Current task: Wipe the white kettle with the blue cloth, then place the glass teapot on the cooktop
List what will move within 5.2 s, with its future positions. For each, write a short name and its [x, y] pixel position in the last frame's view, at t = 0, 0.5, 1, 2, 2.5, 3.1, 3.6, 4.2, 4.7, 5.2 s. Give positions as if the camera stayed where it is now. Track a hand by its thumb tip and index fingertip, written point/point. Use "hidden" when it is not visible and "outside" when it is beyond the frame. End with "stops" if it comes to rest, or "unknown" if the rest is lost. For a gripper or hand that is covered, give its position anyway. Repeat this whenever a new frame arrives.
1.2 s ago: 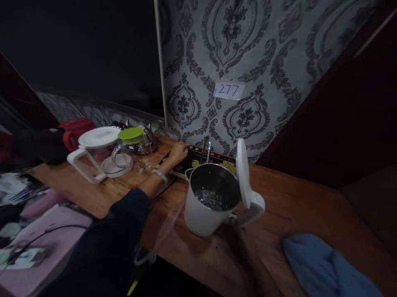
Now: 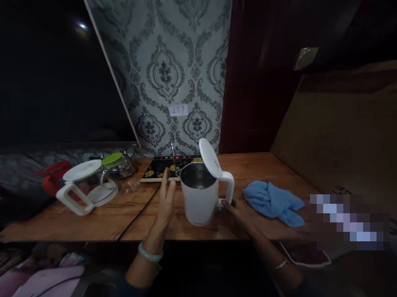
white electric kettle: [201, 191] [205, 193] [204, 188] [204, 191] [204, 192] [198, 187] [199, 187] [203, 179] [203, 179] [208, 190]
blue cloth: [273, 201] [273, 201] [273, 201] [273, 201] [273, 201] [273, 201] [271, 195] [224, 218] [164, 191] [189, 181]
left hand: [174, 180]/[171, 166] [211, 171]/[214, 164] [194, 180]/[198, 170] [192, 185]/[196, 176] [192, 188]/[196, 177] [194, 205]/[175, 184] [199, 208]/[183, 189] [226, 254]/[207, 199] [173, 188]/[165, 179] [201, 188]/[196, 169]
right hand: [222, 200]/[221, 198] [226, 194]/[223, 192] [226, 195]/[223, 192] [227, 195]/[223, 192] [226, 195]/[223, 192] [244, 197]/[242, 187] [264, 201]/[261, 193] [238, 230]/[235, 203] [238, 190]/[235, 176] [234, 181]/[226, 188]

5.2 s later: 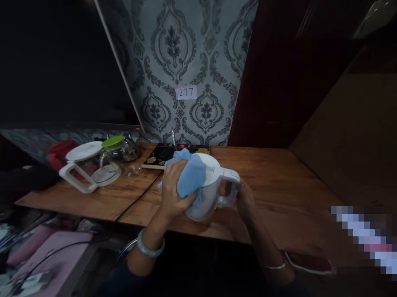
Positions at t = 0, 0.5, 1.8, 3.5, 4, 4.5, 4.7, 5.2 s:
white electric kettle: [207, 186] [205, 183] [211, 183] [217, 180] [217, 171] [206, 170] [208, 176] [208, 178]
blue cloth: [187, 173] [178, 195] hidden [182, 197] [213, 193] [244, 190] [232, 191] [246, 198]
left hand: [197, 186]/[194, 164] [183, 197]/[181, 190] unknown
right hand: [239, 180]/[229, 186] [243, 187]/[231, 194] [245, 202]/[233, 208] [223, 212]/[216, 209] unknown

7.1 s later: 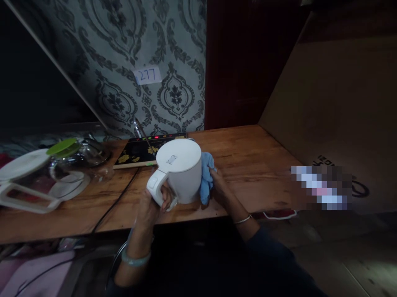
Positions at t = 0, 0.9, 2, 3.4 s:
blue cloth: [204, 177] [193, 201] [208, 178] [206, 177]
left hand: [145, 190]/[165, 201] [144, 192]/[167, 201] [144, 192]/[168, 200] [156, 198]/[166, 199]

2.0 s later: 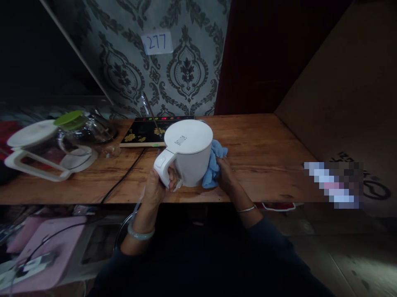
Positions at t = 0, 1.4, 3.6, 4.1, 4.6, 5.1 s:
blue cloth: [214, 163] [211, 162] [210, 166] [214, 187] [172, 208] [174, 159]
left hand: [150, 170]/[173, 180] [162, 177]/[171, 179] [178, 176]/[189, 178] [186, 197]/[177, 178] [181, 216]/[162, 187] [170, 158]/[167, 140]
right hand: [212, 157]/[210, 154] [210, 148]/[206, 151] [200, 183]/[192, 170] [216, 197]/[209, 188] [190, 231]/[164, 205] [205, 141]/[196, 126]

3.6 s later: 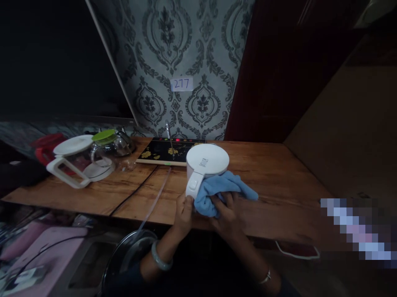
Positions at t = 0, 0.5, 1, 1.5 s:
blue cloth: [221, 190] [225, 213] [188, 226] [189, 179]
left hand: [191, 196]/[200, 200] [197, 219]/[190, 198] [193, 238]/[181, 205] [187, 178]/[185, 161]
right hand: [211, 207]/[204, 192] [226, 225]/[219, 213] [206, 252]/[181, 222] [219, 166]/[212, 152]

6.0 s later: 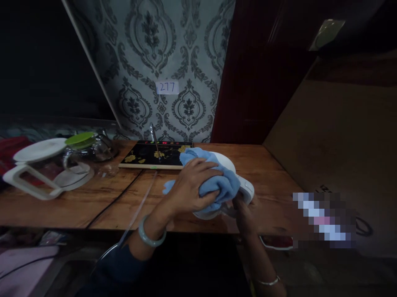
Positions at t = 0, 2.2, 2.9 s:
white electric kettle: hidden [212, 181] [216, 173]
blue cloth: [211, 181] hidden [197, 210]

